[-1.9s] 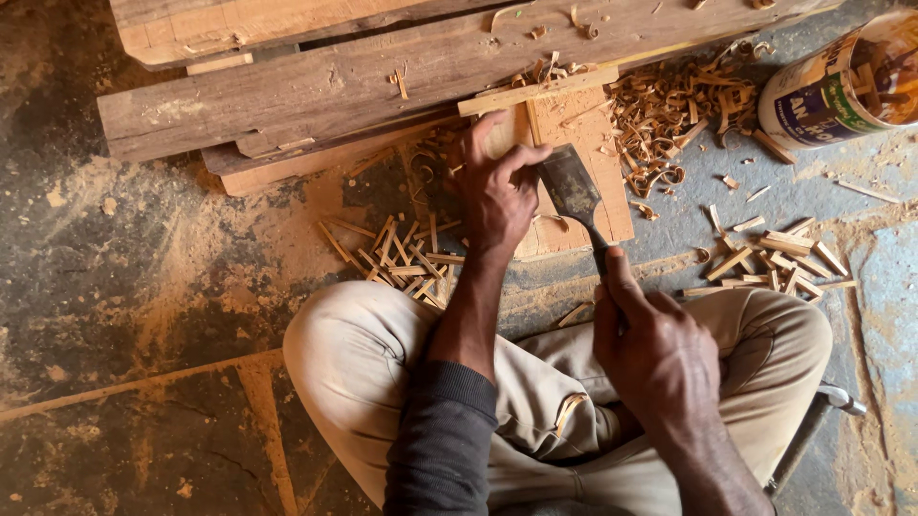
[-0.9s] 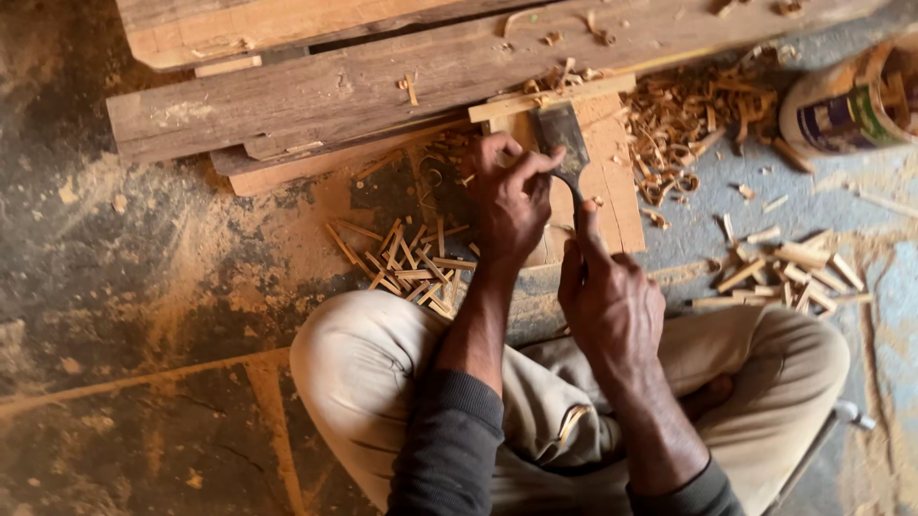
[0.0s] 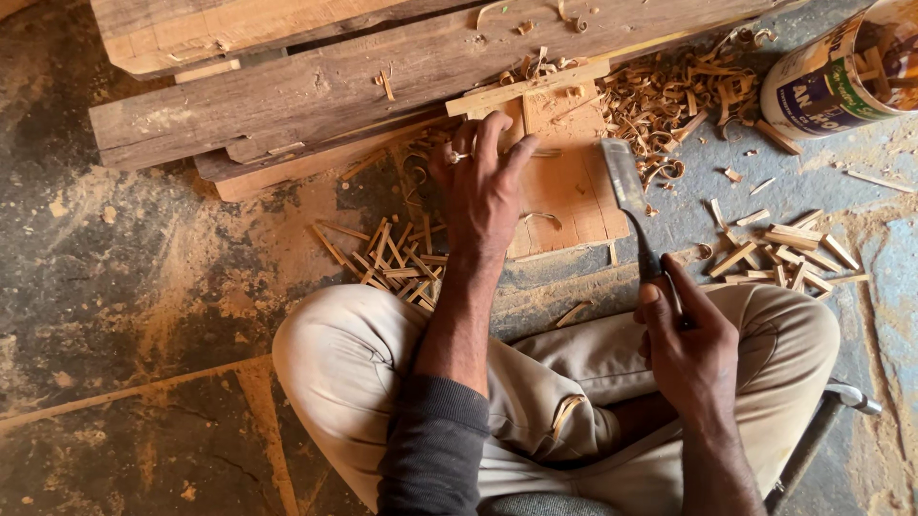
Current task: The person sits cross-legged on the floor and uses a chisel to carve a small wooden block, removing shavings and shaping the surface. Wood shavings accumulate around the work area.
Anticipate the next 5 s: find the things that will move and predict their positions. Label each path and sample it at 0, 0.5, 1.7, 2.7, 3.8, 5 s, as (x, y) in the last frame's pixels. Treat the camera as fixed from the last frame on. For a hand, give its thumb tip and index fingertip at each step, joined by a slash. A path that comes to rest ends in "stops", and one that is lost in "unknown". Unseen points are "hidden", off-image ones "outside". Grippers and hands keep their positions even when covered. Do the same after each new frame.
wide chisel with wooden handle: (638, 229) (591, 226) (562, 189) (580, 232) (556, 205) (555, 173)
left hand: (511, 157)/(527, 136) (527, 157)/(531, 136) (536, 145)/(524, 158) (531, 156)/(516, 123) (539, 146)/(525, 158) (528, 150)/(530, 136)
right hand: (647, 294)/(671, 258) (611, 286)/(629, 244) (551, 242)/(576, 196) (599, 305)/(622, 253) (553, 258)/(574, 219) (573, 221)/(591, 186)

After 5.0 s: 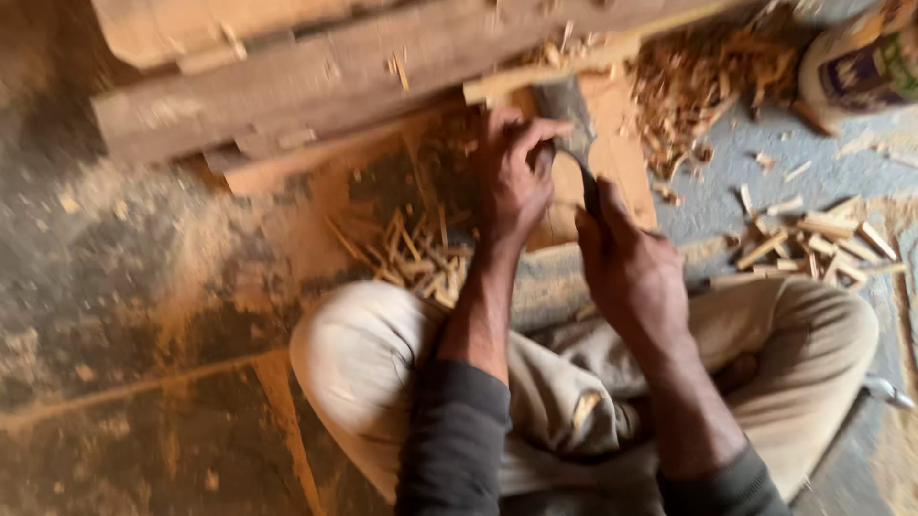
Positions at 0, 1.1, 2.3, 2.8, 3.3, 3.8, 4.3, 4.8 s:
wide chisel with wooden handle: (584, 169) (684, 206) (618, 224) (618, 218) (581, 166) (609, 211) (600, 198) (590, 170)
left hand: (553, 143)/(556, 129) (569, 135)/(546, 145) (553, 175)/(551, 105) (554, 140)/(554, 143) (560, 140)/(549, 142) (548, 152)/(547, 129) (565, 142)/(554, 144) (550, 149)/(562, 119)
right hand: (603, 220)/(621, 182) (696, 270)/(687, 224) (640, 284)/(652, 237) (629, 283)/(638, 238) (589, 244)/(609, 198) (616, 268)/(635, 219) (601, 255)/(620, 207) (587, 226)/(607, 179)

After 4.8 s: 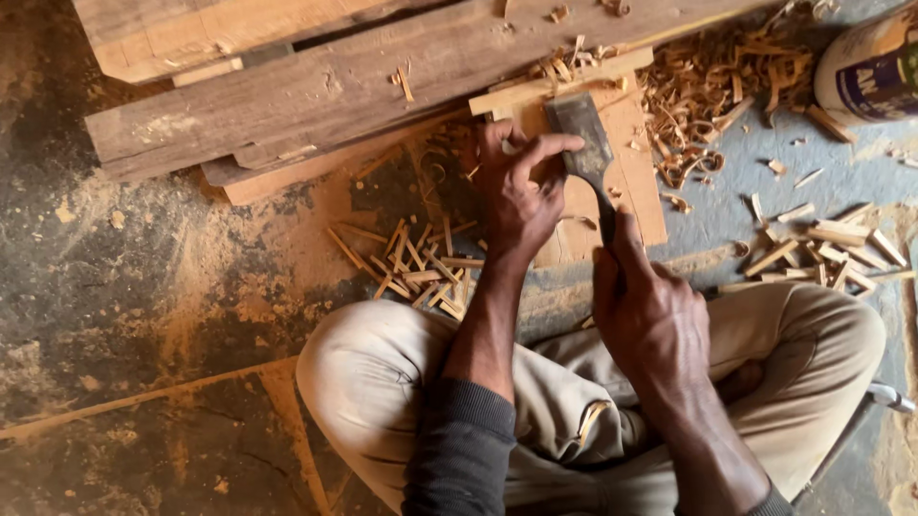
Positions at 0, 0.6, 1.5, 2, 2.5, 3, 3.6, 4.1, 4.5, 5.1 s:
wide chisel with wooden handle: (601, 195) (603, 185) (669, 252) (629, 238) (611, 229) (595, 182) (763, 210) (716, 193) (775, 193) (846, 203)
small pale wooden peg: hidden hidden (566, 120) (566, 117) (564, 115) hidden hidden (468, 273) hidden hidden
left hand: (558, 167)/(571, 140) (567, 161)/(562, 125) (573, 165)/(570, 117) (550, 185)/(564, 122) (554, 172)/(575, 144) (561, 167)/(575, 142) (544, 133)/(533, 116) (458, 247)/(451, 245) (674, 276)/(625, 219) (602, 171)/(604, 147)
right hand: (597, 253)/(618, 204) (630, 242)/(643, 203) (682, 327)/(696, 286) (646, 311)/(658, 264) (609, 284)/(630, 235) (609, 250)/(624, 207) (761, 266)/(706, 223) (715, 252)/(682, 225) (786, 261)/(732, 227) (857, 285)/(782, 231)

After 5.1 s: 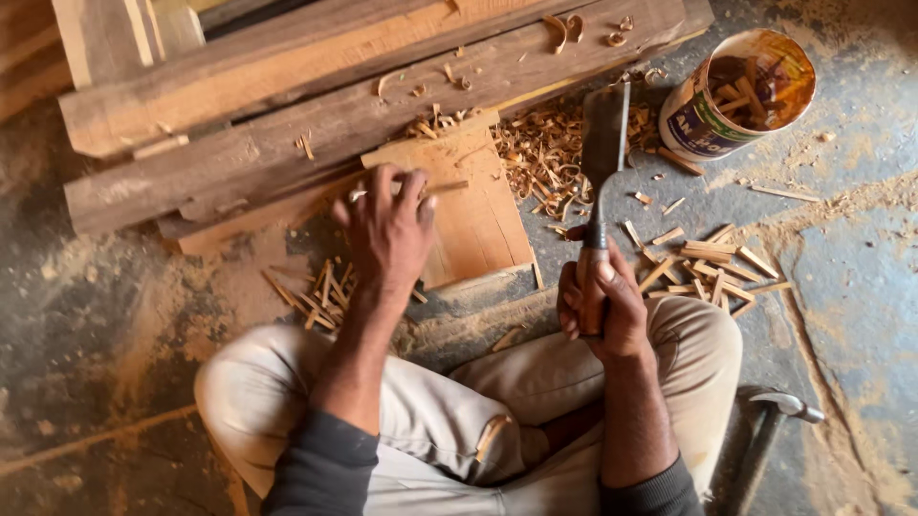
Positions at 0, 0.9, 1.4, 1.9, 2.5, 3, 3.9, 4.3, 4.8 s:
wide chisel with wooden handle: (597, 204) (579, 207) (524, 224) (565, 237) (505, 211) (512, 219) (514, 220) (526, 213) (514, 203)
thin brown wooden stick: (446, 188) (429, 180) (419, 176) (443, 199) (441, 199) (441, 199) (441, 199) hidden hidden
light square wooden stick: hidden hidden hidden hidden hidden hidden hidden (470, 189) (423, 179)
left hand: (442, 199)/(435, 179) (531, 173)/(537, 167) (412, 187)/(404, 179) (439, 209)/(431, 199) (605, 256)/(607, 248) (674, 268)/(674, 269) (712, 234)/(700, 245) (431, 189)/(445, 176) (402, 173)/(404, 131)
right hand: (606, 264)/(572, 233) (584, 261)/(543, 236) (547, 280)/(556, 257) (578, 280)/(561, 242) (529, 278)/(519, 257) (518, 278)/(514, 244) (561, 239)/(564, 221) (527, 262)/(525, 227) (523, 254)/(522, 222)

